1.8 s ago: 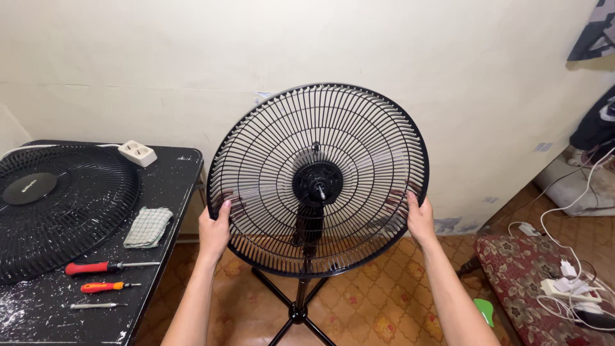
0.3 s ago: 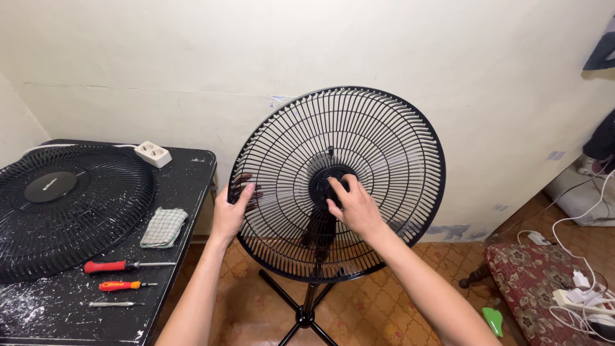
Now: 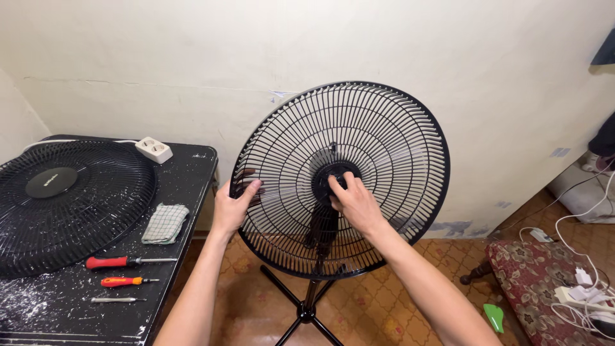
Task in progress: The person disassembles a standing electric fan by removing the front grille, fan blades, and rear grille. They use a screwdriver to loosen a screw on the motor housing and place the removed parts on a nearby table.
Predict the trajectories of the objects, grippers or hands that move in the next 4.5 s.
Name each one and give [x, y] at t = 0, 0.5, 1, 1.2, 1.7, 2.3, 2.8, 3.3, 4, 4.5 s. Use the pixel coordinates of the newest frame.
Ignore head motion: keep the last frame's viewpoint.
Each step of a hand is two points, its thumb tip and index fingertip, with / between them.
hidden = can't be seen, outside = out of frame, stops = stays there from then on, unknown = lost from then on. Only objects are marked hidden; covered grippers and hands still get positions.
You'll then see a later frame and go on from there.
left hand: [258, 182]/[257, 179] [262, 183]/[258, 176] [262, 186]/[257, 176] [262, 185]/[257, 178] [259, 186]/[243, 175] [270, 202]/[283, 187] [338, 198]/[351, 176] [347, 201]/[340, 177] [328, 207]/[339, 178] [309, 194]/[328, 173]
right hand: [332, 200]/[331, 178] [331, 199]/[336, 173] [351, 199]/[328, 191] [350, 195]/[317, 188] [428, 174]/[462, 154] [433, 198]/[438, 183] [429, 193]/[428, 183] [430, 191]/[431, 187] [433, 197]/[442, 181] [434, 220]/[448, 184]

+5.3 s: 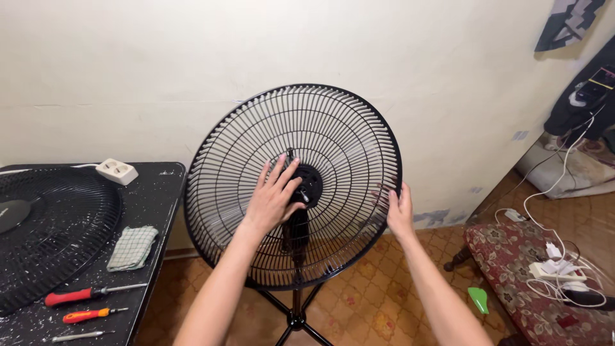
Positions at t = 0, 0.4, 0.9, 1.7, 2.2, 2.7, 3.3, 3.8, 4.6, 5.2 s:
left hand: [300, 207]/[298, 180] [306, 203]/[294, 176] [304, 204]/[298, 175] [299, 202]/[307, 181] [298, 214]/[287, 192] [302, 208]/[304, 177] [292, 222]/[287, 197] [303, 206]/[305, 178] [306, 204]/[323, 183] [308, 208]/[296, 184]
right hand: [392, 191]/[393, 179] [396, 204]/[400, 193] [396, 201]/[399, 190] [394, 201]/[398, 190] [392, 201]/[395, 191] [394, 202]/[397, 191] [395, 202]/[399, 192] stops

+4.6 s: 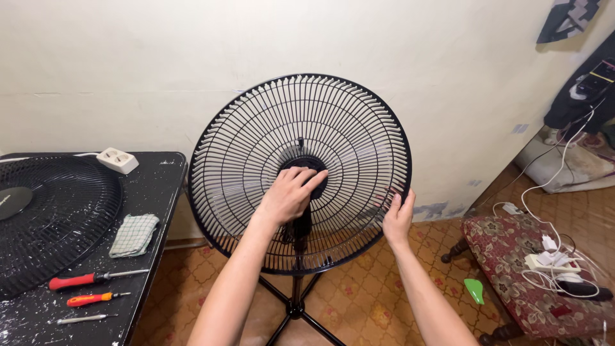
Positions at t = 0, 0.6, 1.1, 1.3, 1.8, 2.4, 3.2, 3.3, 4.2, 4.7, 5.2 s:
black plastic ring nut: [304, 183] [304, 182] [303, 182] [303, 184] [302, 184] [302, 183] [304, 183] [304, 183] [301, 187] [307, 186] [316, 191]
left hand: [306, 194]/[323, 173] [307, 198]/[296, 173] [303, 196]/[315, 175] [301, 196]/[304, 172] [303, 198]/[323, 181] [300, 197]/[295, 173] [305, 199]/[312, 172] [295, 196]/[307, 171] [303, 204]/[295, 175] [308, 200]/[300, 171] [307, 204]/[305, 179]
right hand: [398, 195]/[401, 183] [397, 194]/[401, 184] [397, 195]/[402, 184] [397, 195]/[401, 184] [397, 195]/[402, 184] [397, 195]/[403, 183] [397, 195]/[403, 184] [397, 196]/[402, 184] [393, 195]/[417, 183] [333, 190]/[329, 173] [333, 193]/[326, 179]

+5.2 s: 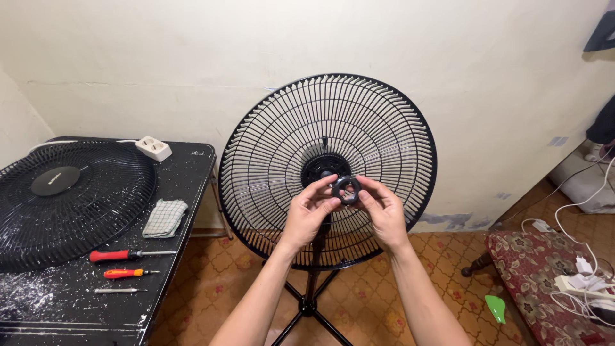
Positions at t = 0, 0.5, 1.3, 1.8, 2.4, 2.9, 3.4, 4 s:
black plastic ring nut: [346, 189] [338, 191] [241, 194] [218, 211] [240, 225] [251, 214] [240, 194] [95, 261]
left hand: [336, 201]/[336, 176] [327, 202]/[326, 180] [238, 213]/[225, 183] [188, 216]/[203, 201] [165, 207]/[229, 158] [177, 195]/[240, 148] [242, 218]/[232, 175] [108, 280]/[73, 249]
right hand: [362, 192]/[356, 178] [353, 199]/[351, 177] [255, 209]/[254, 180] [233, 228]/[228, 195] [253, 242]/[258, 209] [257, 232]/[267, 200] [254, 213]/[256, 179] [134, 263]/[117, 246]

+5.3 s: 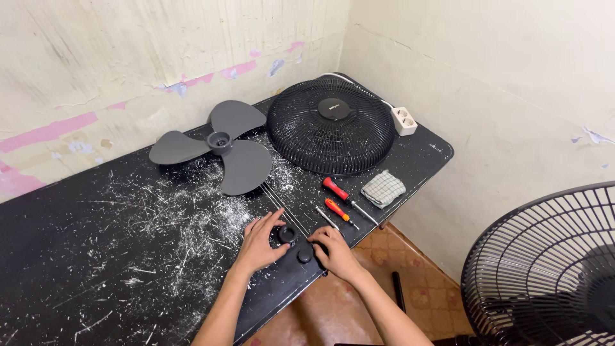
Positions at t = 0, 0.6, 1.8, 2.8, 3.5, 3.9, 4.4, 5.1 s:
black rear fan grille with open hub: [567, 284] [567, 284] [567, 284] [567, 284] [567, 284] [595, 288] [564, 271] [568, 275]
black plastic ring nut: [285, 235] [284, 238] [280, 235] [279, 234] [271, 222] stops
left hand: [287, 249]/[281, 208] [284, 251]/[281, 210] [275, 243]/[269, 206] [272, 242]/[270, 206] [428, 232]/[429, 216] [473, 227]/[461, 203] [443, 211]/[467, 215] [446, 214]/[468, 222]
right hand: [315, 249]/[311, 240] [313, 249]/[310, 242] [331, 270]/[327, 261] [335, 272]/[330, 261] outside outside outside outside

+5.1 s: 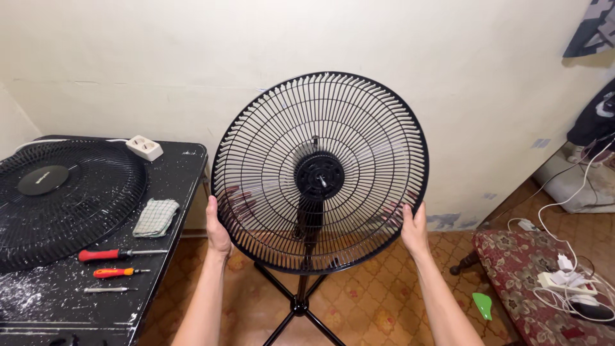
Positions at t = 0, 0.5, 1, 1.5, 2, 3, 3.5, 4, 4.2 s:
black rear fan grille with open hub: [320, 173] [328, 177] [324, 171] [320, 164] [323, 144] [316, 121] [325, 122] [321, 177] [323, 164]
left hand: [210, 197]/[234, 189] [199, 204]/[229, 191] [183, 197]/[220, 180] [177, 185]/[219, 172] [152, 157]/[213, 151] [131, 148]/[161, 135] [97, 146]/[160, 152] [140, 150]/[180, 147] [185, 147]/[182, 141]
right hand: [407, 205]/[407, 195] [432, 211]/[433, 194] [455, 203]/[433, 188] [449, 197]/[427, 183] [469, 179]/[450, 163] [443, 189]/[439, 178] [447, 168]/[440, 162] [464, 155]/[441, 142] [451, 140]/[444, 124]

